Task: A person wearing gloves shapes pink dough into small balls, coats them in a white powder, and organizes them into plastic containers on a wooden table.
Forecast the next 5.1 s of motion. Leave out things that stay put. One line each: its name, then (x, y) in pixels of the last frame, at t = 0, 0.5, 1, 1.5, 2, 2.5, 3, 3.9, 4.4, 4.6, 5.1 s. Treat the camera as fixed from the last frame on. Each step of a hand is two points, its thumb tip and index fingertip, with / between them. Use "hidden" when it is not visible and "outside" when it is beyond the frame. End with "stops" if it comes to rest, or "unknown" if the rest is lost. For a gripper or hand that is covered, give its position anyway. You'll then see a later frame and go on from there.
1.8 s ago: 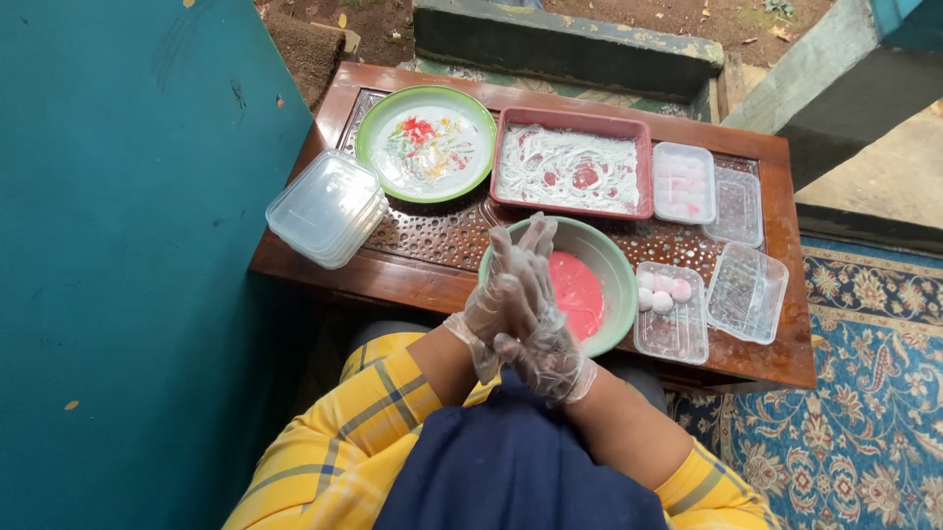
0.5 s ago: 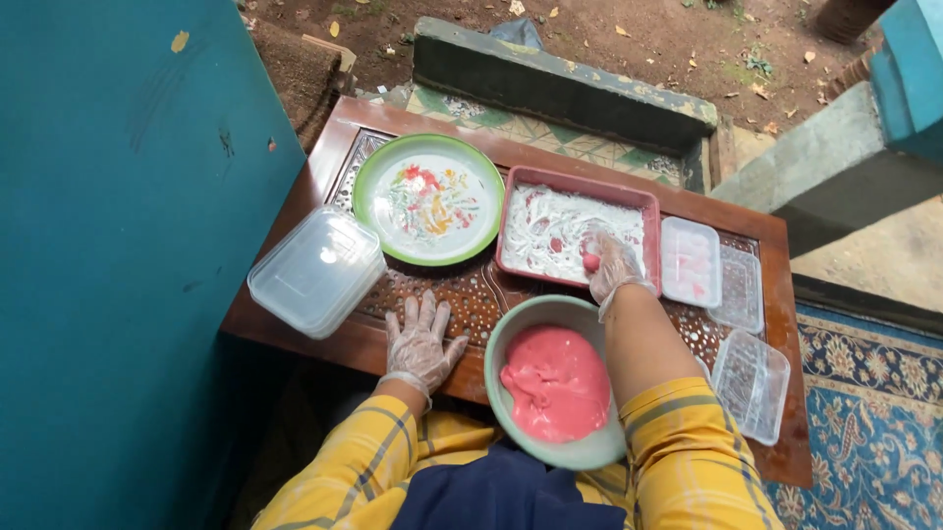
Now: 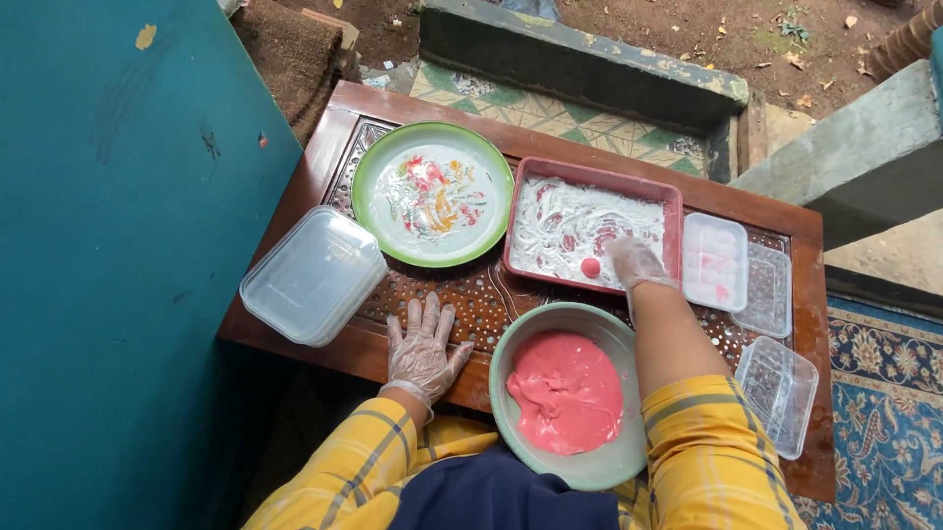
small pink dough ball: (591, 266) (539, 232) hidden hidden hidden hidden hidden hidden (582, 267) (582, 263) hidden
right hand: (609, 253)/(613, 252) (596, 230)/(589, 226) (520, 262)/(516, 236) (514, 242)/(523, 214) (521, 231)/(535, 212) (537, 219)/(552, 194) (542, 226)/(567, 197) (562, 260)/(567, 229) (621, 241)/(604, 236) (646, 229)/(643, 230) (584, 255)/(587, 242)

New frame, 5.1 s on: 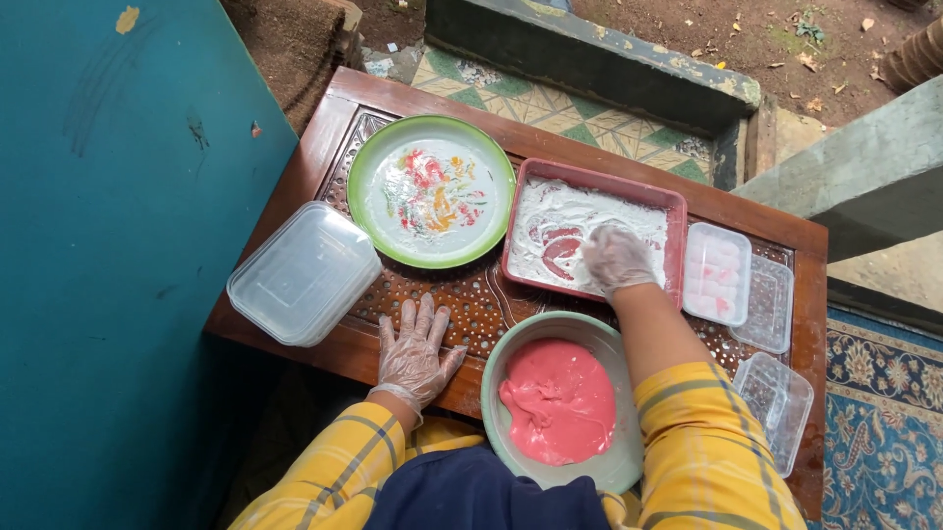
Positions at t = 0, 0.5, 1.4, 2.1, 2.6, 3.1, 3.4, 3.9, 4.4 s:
small pink dough ball: hidden hidden hidden (677, 294) (699, 409) (688, 407) stops
right hand: (587, 262)/(590, 248) (591, 256)/(617, 255) (581, 250)/(604, 240) (689, 294)/(677, 292) (712, 405)/(721, 396) (704, 404)/(718, 414) (685, 420)/(696, 420) (696, 421)/(707, 422) (677, 433)/(676, 430)

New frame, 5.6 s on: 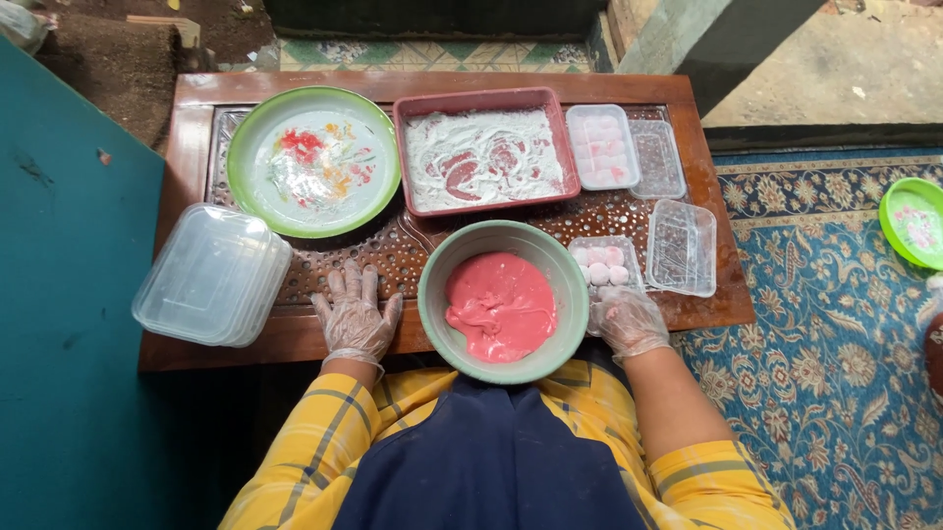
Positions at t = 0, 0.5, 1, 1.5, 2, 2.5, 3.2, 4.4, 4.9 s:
stretchy piece of pink dough: hidden hidden hidden hidden (487, 334) (506, 313) (562, 287) (496, 310) (496, 323)
left hand: (399, 294)/(370, 268) (398, 295)/(369, 268) (393, 303)/(367, 267) (475, 365)/(468, 364) (453, 361)/(456, 361) (450, 357)/(454, 360) (508, 335)/(498, 291) (495, 319)/(494, 300) (493, 321)/(497, 300)
right hand: (590, 302)/(594, 293) (591, 303)/(594, 293) (514, 285)/(521, 288) (459, 317)/(459, 315) (489, 338)/(494, 347) (514, 339)/(498, 323) (557, 300)/(554, 282) (541, 336)/(554, 256) (490, 353)/(496, 351)

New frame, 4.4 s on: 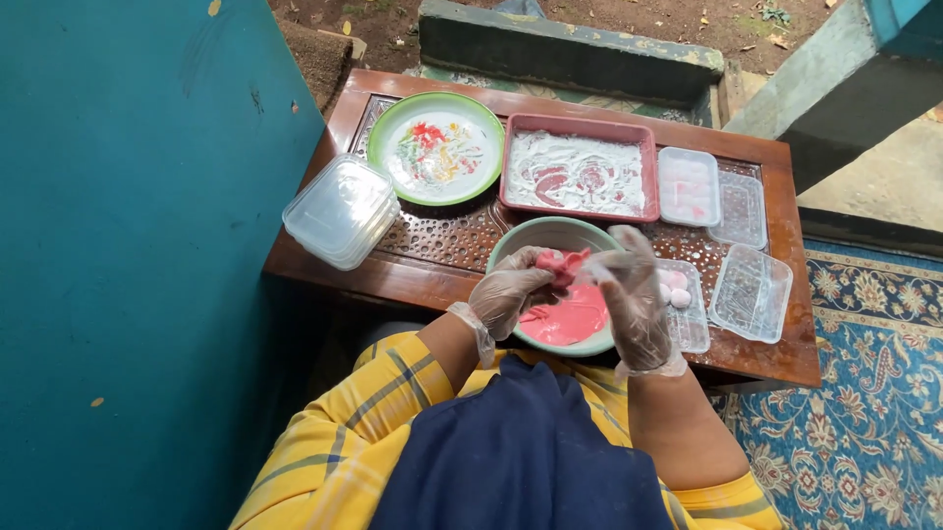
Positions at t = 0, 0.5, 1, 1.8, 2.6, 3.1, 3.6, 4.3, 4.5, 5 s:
stretchy piece of pink dough: (558, 266) (556, 279) (557, 289) (541, 284) (495, 278) (508, 276) (527, 284) (565, 281) (543, 287) (540, 292)
left hand: (556, 274)/(559, 258) (553, 278)/(561, 263) (562, 297)/(573, 290) (529, 277)/(527, 266) (493, 264)/(492, 260) (502, 259)/(506, 260) (523, 275)/(525, 270) (505, 266)/(506, 236) (557, 298)/(550, 293) (534, 300)/(535, 300)
right hand: (595, 272)/(620, 219) (545, 300)/(550, 301) (555, 296)/(562, 277) (569, 301)/(569, 289) (571, 266)/(566, 258) (556, 269)/(549, 256) (541, 281)/(540, 277) (568, 296)/(547, 284) (543, 288)/(532, 262) (548, 303)/(543, 294)

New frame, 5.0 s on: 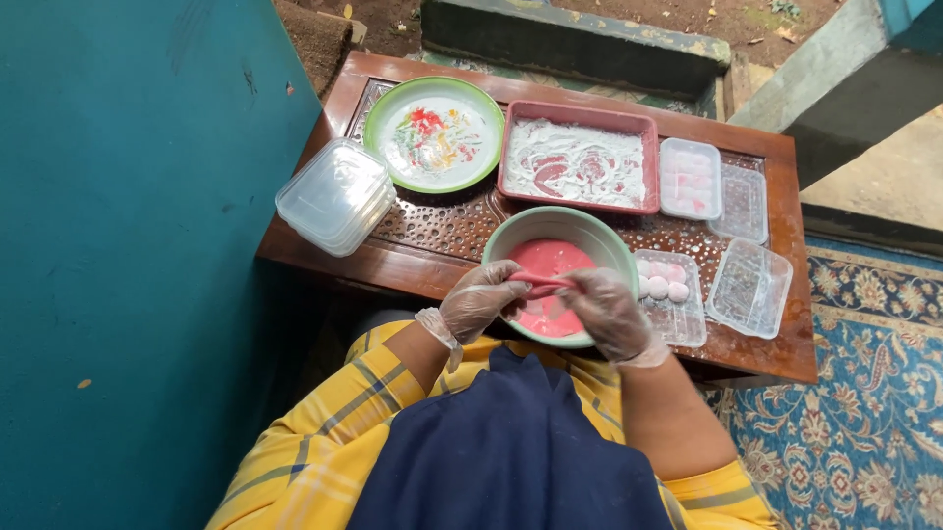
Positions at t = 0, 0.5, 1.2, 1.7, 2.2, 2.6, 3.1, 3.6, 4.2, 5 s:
stretchy piece of pink dough: (538, 281) (533, 293) (557, 275) (537, 292) (565, 296) (543, 299) (535, 304) (537, 307) (498, 285) (529, 295)
left hand: (532, 290)/(532, 289) (552, 291)/(554, 284) (509, 266)/(522, 279) (536, 302)/(536, 291) (529, 290)/(531, 298) (542, 291)/(563, 297) (536, 286)/(545, 294) (535, 300)/(537, 302) (494, 270)/(503, 280) (501, 252)/(542, 299)
right hand: (545, 292)/(540, 283) (548, 285)/(554, 255) (603, 276)/(599, 258) (536, 317)/(539, 260) (595, 301)/(595, 290) (539, 306)/(531, 280) (520, 314)/(519, 286) (539, 321)/(543, 309) (542, 291)/(559, 255) (532, 299)/(528, 285)

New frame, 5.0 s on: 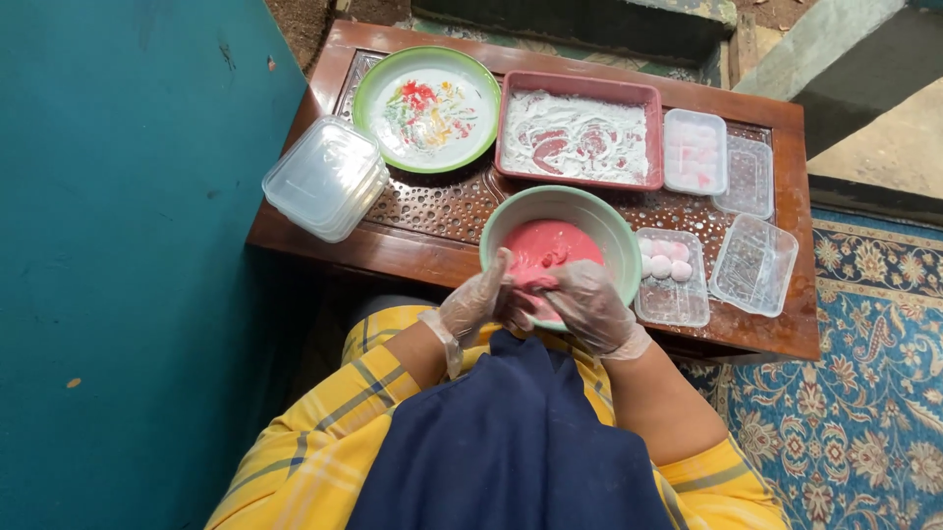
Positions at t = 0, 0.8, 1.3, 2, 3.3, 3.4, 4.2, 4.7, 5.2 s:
stretchy piece of pink dough: (530, 284) (546, 291) (550, 306) (525, 297) (524, 289) (545, 305) (531, 297) (545, 309) (549, 292)
left hand: (501, 241)/(543, 287) (548, 301)/(561, 305) (557, 304)/(579, 296) (553, 303)/(547, 321) (522, 280)/(529, 287) (549, 280)/(574, 299) (537, 297)/(548, 293) (544, 313)/(541, 320) (511, 279)/(552, 303)
right hand: (533, 288)/(528, 274) (555, 292)/(552, 305) (546, 305)/(539, 271) (576, 270)/(559, 258) (529, 323)/(540, 260) (525, 315)/(529, 294) (533, 302)/(541, 260) (540, 329)/(529, 309) (563, 295)/(566, 272)

